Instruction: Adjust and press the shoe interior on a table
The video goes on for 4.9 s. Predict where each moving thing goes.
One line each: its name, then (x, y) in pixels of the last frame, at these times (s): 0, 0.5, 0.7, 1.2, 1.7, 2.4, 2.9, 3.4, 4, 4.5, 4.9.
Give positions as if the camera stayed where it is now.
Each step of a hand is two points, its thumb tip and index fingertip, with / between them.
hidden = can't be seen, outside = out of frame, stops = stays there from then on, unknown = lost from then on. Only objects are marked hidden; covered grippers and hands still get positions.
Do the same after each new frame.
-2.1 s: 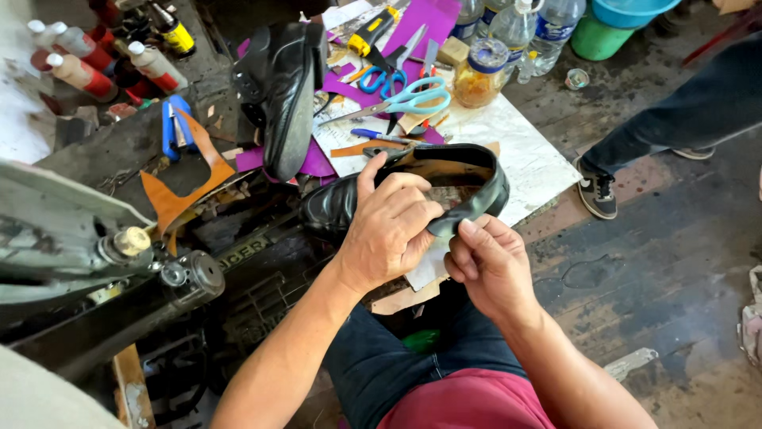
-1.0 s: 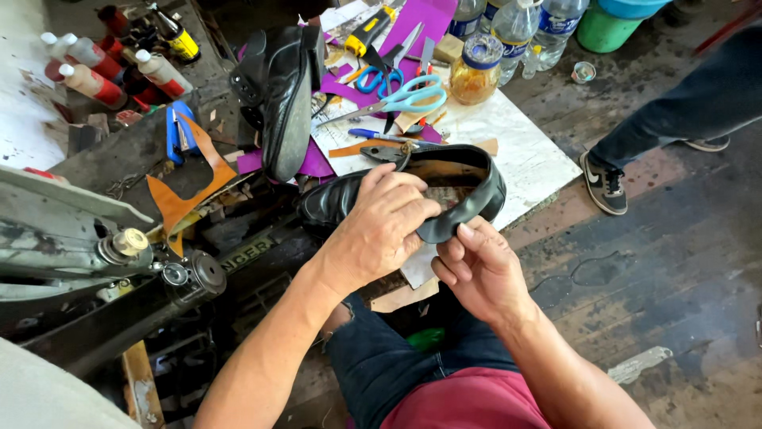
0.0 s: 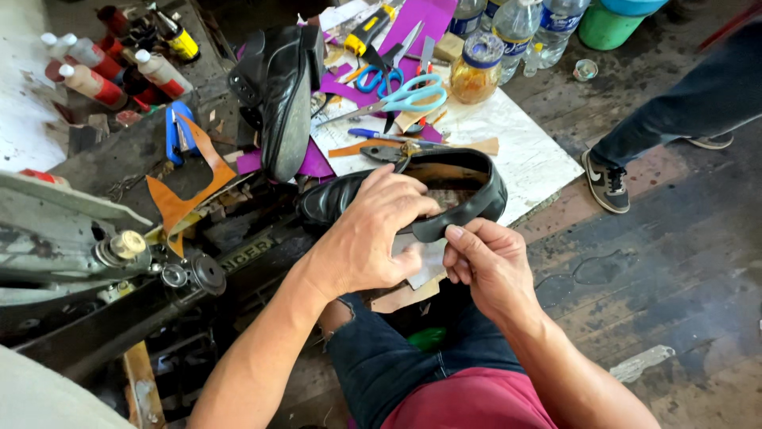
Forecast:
black leather shoe: (407, 195) (407, 197) (403, 199) (399, 201) (399, 203) (400, 201) (402, 201) (405, 202) (411, 196) (418, 213) (418, 217)
left hand: (420, 246)/(437, 211) (442, 234)/(435, 220) (441, 233)/(433, 221) (436, 231)/(429, 227) (434, 232)/(427, 233) (447, 220)/(435, 229) (454, 218)/(445, 222) (477, 210)/(454, 218) (490, 195)/(463, 200) (493, 240)/(468, 244) (499, 256)/(474, 257)
right hand: (454, 229)/(454, 247) (449, 232)/(448, 252) (444, 232)/(441, 251) (441, 232)/(441, 253) (441, 234)/(441, 254) (440, 236)/(437, 255) (441, 231)/(437, 249) (448, 230)/(445, 249) (455, 228)/(450, 241) (515, 275)/(504, 282) (511, 244)/(498, 245)

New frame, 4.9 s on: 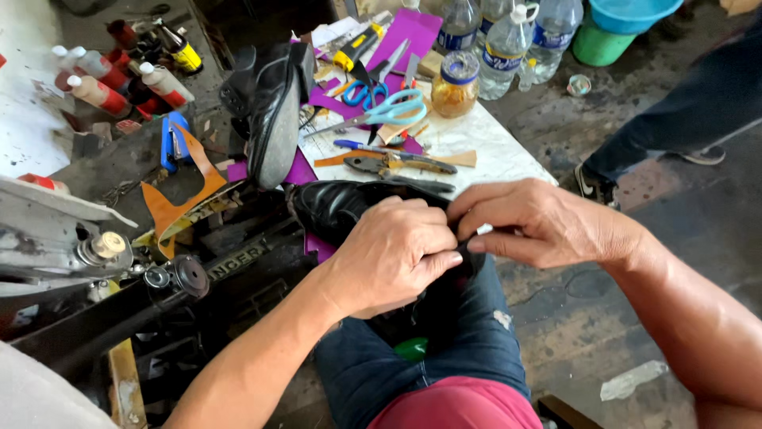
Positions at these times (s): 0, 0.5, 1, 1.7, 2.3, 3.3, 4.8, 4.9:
black leather shoe: (387, 222) (390, 218) (391, 213) (391, 210) (386, 212) (385, 213) (389, 208) (390, 206)
left hand: (464, 259)/(441, 261) (459, 252)/(439, 251) (386, 229)/(402, 209) (405, 233)/(410, 226) (395, 239)/(404, 232) (401, 242)/(401, 236) (421, 217)/(420, 223) (420, 217)/(418, 218)
right hand: (469, 247)/(460, 249) (465, 249)/(469, 251) (480, 214)/(468, 202) (430, 243)/(434, 225) (415, 243)/(422, 231) (413, 242)/(419, 237) (443, 222)/(443, 221) (443, 219)/(444, 214)

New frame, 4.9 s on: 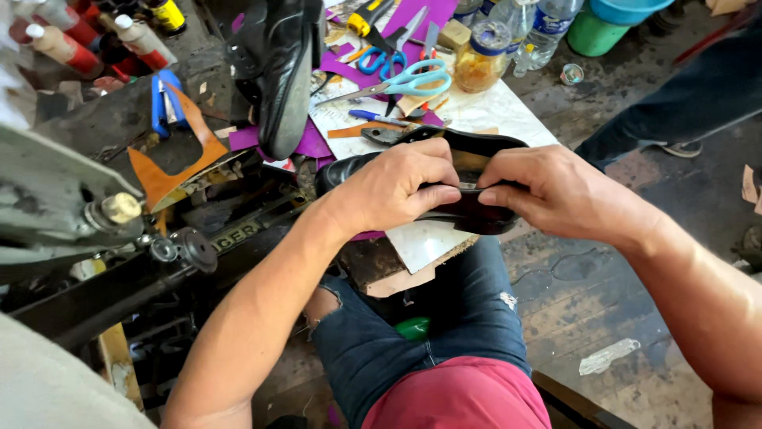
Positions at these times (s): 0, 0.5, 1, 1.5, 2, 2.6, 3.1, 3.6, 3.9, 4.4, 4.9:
left hand: (461, 191)/(456, 193) (472, 213)/(445, 204) (453, 217)/(433, 210) (448, 226)/(443, 206) (445, 149)/(443, 161) (456, 218)/(420, 210) (444, 220)/(434, 207) (467, 213)/(457, 213) (456, 211)/(448, 213) (416, 211)/(426, 197) (432, 202)/(427, 203)
right hand: (483, 195)/(483, 190) (473, 219)/(490, 209) (470, 223)/(481, 222) (507, 232)/(499, 200) (513, 166)/(505, 166) (515, 214)/(525, 205) (495, 226)/(517, 214) (478, 226)/(506, 212) (485, 228)/(513, 206) (450, 222)/(453, 202) (433, 215)/(456, 220)

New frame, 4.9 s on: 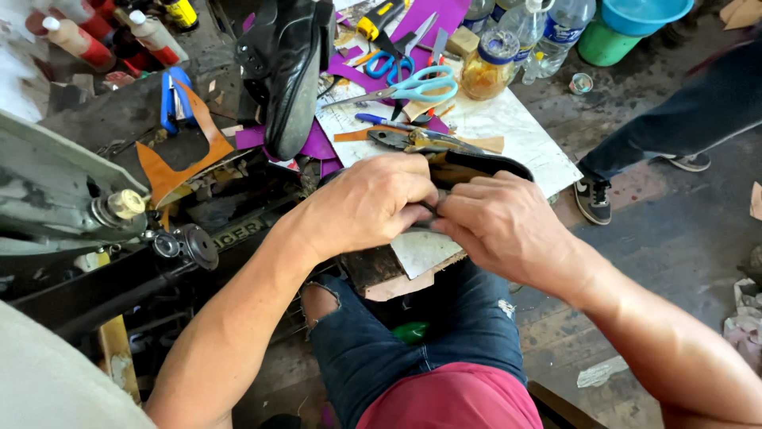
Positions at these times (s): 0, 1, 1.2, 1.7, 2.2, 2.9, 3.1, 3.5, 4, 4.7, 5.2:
black leather shoe: (426, 193) (434, 196) (439, 184) (431, 176) (416, 178) (419, 173) (417, 167) (407, 166) (419, 177) (442, 241) (427, 264)
left hand: (432, 209)/(427, 210) (453, 234)/(438, 221) (437, 200)/(426, 212) (400, 200)/(396, 217) (412, 247)/(423, 246) (397, 254)/(377, 245) (387, 251)/(359, 262) (336, 215)/(325, 205) (355, 213)/(353, 202) (345, 224)/(343, 190) (289, 225)/(299, 204)
right hand: (433, 221)/(456, 227) (503, 238)/(515, 216) (505, 241)/(518, 211) (495, 268)/(475, 240) (455, 256)/(442, 245) (404, 250)/(400, 243) (395, 251)/(392, 240) (384, 247)/(386, 235) (363, 271)/(362, 259) (497, 286)/(516, 226) (476, 326)/(529, 253)

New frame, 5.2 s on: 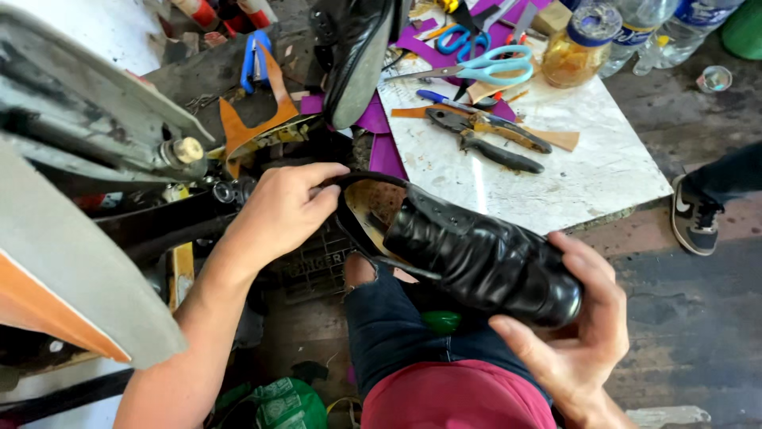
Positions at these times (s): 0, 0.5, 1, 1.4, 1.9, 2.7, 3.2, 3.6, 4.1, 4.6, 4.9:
black leather shoe: (458, 250) (444, 268) (456, 259) (440, 274) (439, 274) (443, 261) (431, 301) (306, 293) (397, 194) (406, 165) (420, 148)
left hand: (333, 188)/(347, 170) (339, 195)/(351, 171) (353, 170)/(360, 158) (362, 169)/(359, 162) (351, 181)/(359, 159) (395, 145)/(398, 137) (405, 267)/(397, 205) (361, 239)/(356, 203) (401, 250)/(405, 177) (412, 224)/(424, 149) (399, 218)/(416, 137)
right hand: (496, 323)/(574, 261) (469, 358)/(554, 307) (494, 368)/(569, 310) (469, 384)/(542, 330) (463, 386)/(535, 334) (481, 376)/(504, 306) (462, 394)/(419, 319) (439, 428)/(395, 402) (493, 253)/(489, 248) (465, 224)/(464, 228) (459, 223)/(463, 214)

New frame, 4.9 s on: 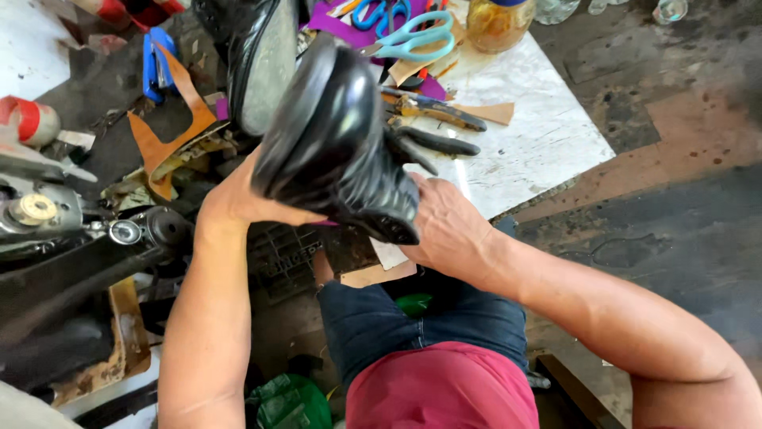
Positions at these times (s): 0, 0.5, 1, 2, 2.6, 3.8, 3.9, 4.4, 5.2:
black leather shoe: (339, 149) (351, 136) (375, 135) (399, 136) (399, 138) (391, 143) (391, 145) (381, 156) (320, 244)
left hand: (328, 229)/(330, 138) (327, 212)/(339, 135) (335, 211)/(345, 153) (344, 207)/(372, 123) (342, 206)/(373, 126) (342, 213)/(369, 131) (338, 217)/(367, 131) (334, 221)/(362, 135) (316, 229)/(335, 168)
right hand: (396, 221)/(399, 211) (422, 219)/(434, 224) (415, 232)/(422, 240) (413, 232)/(418, 240) (406, 220)/(422, 227) (409, 240)/(417, 245) (411, 245)/(419, 251) (406, 251)/(404, 254) (401, 247)/(417, 255)

